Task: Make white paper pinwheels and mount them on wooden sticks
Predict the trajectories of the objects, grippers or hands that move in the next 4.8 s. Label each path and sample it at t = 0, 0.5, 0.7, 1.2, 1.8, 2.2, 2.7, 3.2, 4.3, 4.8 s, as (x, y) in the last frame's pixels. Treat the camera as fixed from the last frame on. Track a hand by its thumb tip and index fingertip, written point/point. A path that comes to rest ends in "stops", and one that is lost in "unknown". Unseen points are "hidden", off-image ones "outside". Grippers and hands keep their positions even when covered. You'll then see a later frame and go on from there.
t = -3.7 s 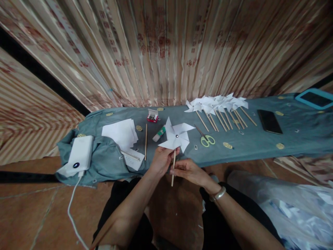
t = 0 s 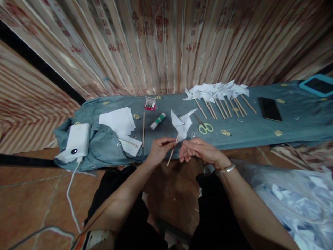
white paper pinwheel on a wooden stick: (182, 128) (186, 131) (185, 130) (184, 130) (185, 131) (187, 134) (189, 135) (189, 136) (196, 143) (194, 138)
left hand: (178, 143)/(178, 141) (182, 148)/(181, 145) (181, 147)/(180, 144) (181, 146)/(179, 144) (180, 148)/(179, 145) (181, 150)/(180, 147) (180, 150)/(180, 147) (180, 150)/(181, 148) (185, 156)/(186, 155) (184, 153)/(185, 150)
right hand: (183, 142)/(181, 158) (203, 125)/(200, 124) (200, 128)/(199, 129) (194, 132)/(194, 132) (194, 131)/(192, 131) (201, 127)/(196, 130) (202, 128)/(197, 132) (200, 131)/(197, 134) (201, 137)/(197, 141) (204, 128)/(195, 134)

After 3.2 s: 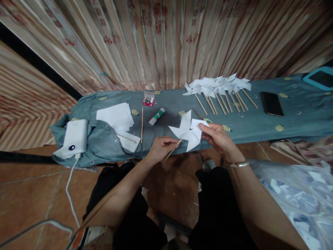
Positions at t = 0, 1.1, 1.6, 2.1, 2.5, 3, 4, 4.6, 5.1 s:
white paper pinwheel on a wooden stick: (188, 132) (195, 139) (193, 134) (190, 129) (187, 126) (186, 124) (190, 130) (185, 122) (186, 121)
left hand: (179, 145)/(180, 143) (184, 152)/(185, 150) (183, 149)/(184, 146) (182, 145)/(182, 143) (181, 143)/(181, 141) (182, 141)/(181, 140) (189, 148)/(186, 145) (184, 140)/(182, 137) (185, 140)/(183, 135)
right hand: (199, 126)/(197, 129) (200, 133)/(197, 137) (203, 123)/(194, 130) (199, 123)/(192, 130) (194, 124)/(186, 133) (189, 128)/(185, 143) (200, 119)/(197, 119) (194, 118)/(194, 121) (194, 122)/(194, 125)

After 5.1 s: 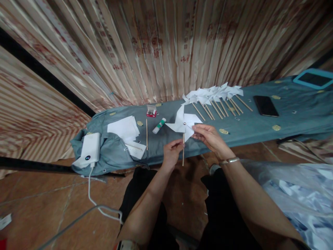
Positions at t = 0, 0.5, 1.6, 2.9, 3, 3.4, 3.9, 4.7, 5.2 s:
white paper pinwheel on a wooden stick: (185, 127) (180, 129) (183, 131) (185, 130) (188, 131) (190, 131) (190, 130) (188, 130) (193, 133)
left hand: (186, 144)/(184, 140) (183, 146)/(181, 142) (183, 148)/(181, 144) (186, 148)/(184, 144) (188, 149)/(186, 146) (190, 150)/(188, 145) (189, 148)/(187, 145) (189, 148)/(187, 144) (193, 151)/(191, 148)
right hand: (191, 127)/(192, 130) (191, 130)/(191, 136) (192, 129)/(193, 129) (204, 122)/(202, 121) (202, 124)/(199, 123) (200, 127)/(200, 125) (199, 129)/(198, 129) (199, 128)/(197, 130) (206, 124)/(194, 126)

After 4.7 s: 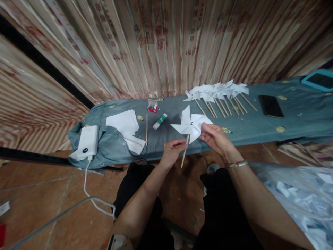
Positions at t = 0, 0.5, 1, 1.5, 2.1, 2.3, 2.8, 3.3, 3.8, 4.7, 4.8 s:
white paper pinwheel on a wooden stick: (190, 127) (195, 130) (194, 129) (190, 127) (187, 125) (186, 125) (183, 123) (183, 122) (184, 124) (186, 124) (188, 123)
left hand: (190, 146)/(188, 142) (194, 149)/(192, 145) (193, 148)/(190, 144) (190, 145)/(188, 143) (188, 144)/(186, 142) (187, 143)/(185, 140) (185, 141)/(183, 138) (185, 141)/(183, 138) (186, 143)/(184, 140) stops
right hand: (202, 125)/(199, 127) (210, 121)/(197, 123) (203, 124)/(198, 125) (200, 126)/(193, 125) (201, 123)/(201, 124) (199, 124)/(199, 126) (193, 128)/(191, 130) (188, 132)/(187, 136) (199, 124)/(196, 126) (182, 136)/(183, 135) (183, 135)/(184, 133)

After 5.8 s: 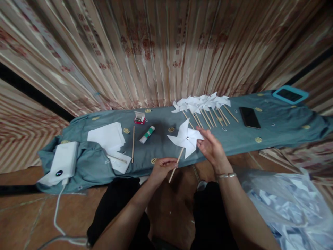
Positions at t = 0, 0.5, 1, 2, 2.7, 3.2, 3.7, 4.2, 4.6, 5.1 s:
white paper pinwheel on a wooden stick: (186, 141) (187, 141) (185, 139) (181, 131) (181, 130) (189, 136) (188, 135) (185, 134) (183, 133) (181, 132)
left hand: (180, 164)/(178, 161) (181, 162)/(179, 161) (179, 161)/(178, 160) (178, 154)/(176, 152) (178, 153)/(176, 151) (181, 158)/(179, 155) (182, 158)/(180, 155) (181, 157)/(179, 155) stops
right hand: (206, 129)/(197, 129) (200, 131)/(197, 132) (197, 133)/(196, 134) (185, 138)/(185, 143) (187, 138)/(187, 144) (208, 126)/(206, 128) (200, 130)/(199, 133) (195, 133)/(195, 136) (191, 134)/(192, 137) (187, 135)/(187, 138)

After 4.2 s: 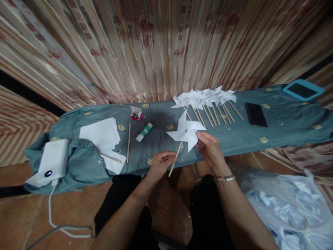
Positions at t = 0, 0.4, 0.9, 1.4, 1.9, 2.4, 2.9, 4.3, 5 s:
white paper pinwheel on a wooden stick: (185, 134) (183, 133) (181, 132) (181, 131) (181, 131) (180, 130) (180, 130) (208, 118) (233, 102)
left hand: (180, 159)/(177, 156) (180, 158)/(177, 155) (179, 156)/(176, 154) (179, 156)/(176, 153) (180, 156)/(177, 153) (180, 156)/(177, 154) (180, 156)/(178, 153) (181, 160)/(181, 157) (195, 185)/(201, 187)
right hand: (196, 133)/(196, 136) (192, 135)/(192, 137) (187, 136)/(187, 138) (184, 136)/(185, 140) (181, 138)/(181, 140) (179, 139)/(180, 144) (176, 140)/(177, 144) (198, 137)/(197, 136) (232, 119)/(232, 120)

